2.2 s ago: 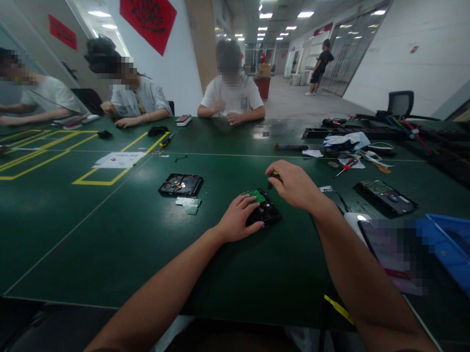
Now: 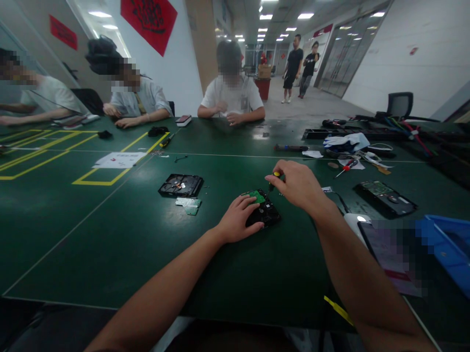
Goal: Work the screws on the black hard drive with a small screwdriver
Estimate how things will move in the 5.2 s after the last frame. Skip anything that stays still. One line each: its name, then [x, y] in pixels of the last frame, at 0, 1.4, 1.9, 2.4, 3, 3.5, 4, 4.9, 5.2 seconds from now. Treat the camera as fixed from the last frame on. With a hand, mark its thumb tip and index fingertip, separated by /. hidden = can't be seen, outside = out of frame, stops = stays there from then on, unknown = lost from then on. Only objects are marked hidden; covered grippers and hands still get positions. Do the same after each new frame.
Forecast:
right hand: [270, 175]/[275, 176] [268, 175]/[275, 174] [275, 177]/[267, 174] [269, 176]/[276, 176] [275, 177]/[265, 173] [273, 174]/[267, 177] [273, 175]/[267, 174] [271, 176]/[268, 170] [270, 175]/[279, 174]

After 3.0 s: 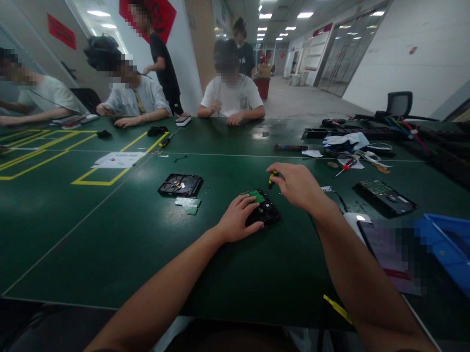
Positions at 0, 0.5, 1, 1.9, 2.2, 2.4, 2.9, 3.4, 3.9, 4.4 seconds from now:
right hand: [275, 177]/[266, 172] [273, 174]/[267, 176] [273, 175]/[267, 173] [272, 176]/[268, 169] [270, 174]/[279, 174] [269, 174]/[281, 175] [265, 175]/[279, 174] [275, 182]/[270, 180] [267, 178]/[274, 176] [272, 179]/[274, 170]

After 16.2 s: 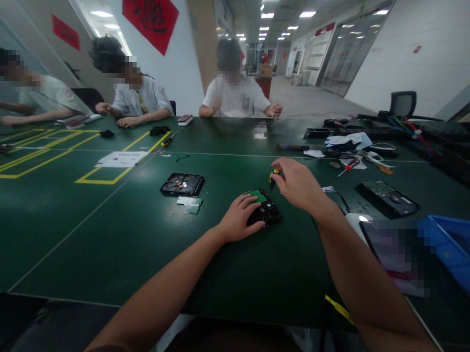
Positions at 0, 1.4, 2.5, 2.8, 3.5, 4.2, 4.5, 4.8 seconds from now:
right hand: [276, 174]/[270, 170] [277, 176]/[275, 175] [275, 175]/[277, 176] [277, 176]/[274, 174] [272, 174]/[276, 178] stops

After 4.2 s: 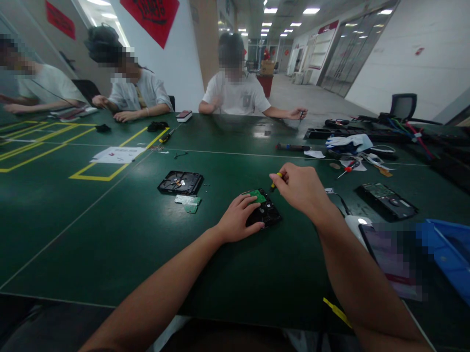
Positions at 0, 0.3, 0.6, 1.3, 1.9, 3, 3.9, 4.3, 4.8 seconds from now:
right hand: [273, 174]/[278, 179] [278, 175]/[280, 179] [279, 175]/[276, 179] [279, 175]/[270, 171] [278, 175]/[272, 171] [270, 178]/[268, 180] stops

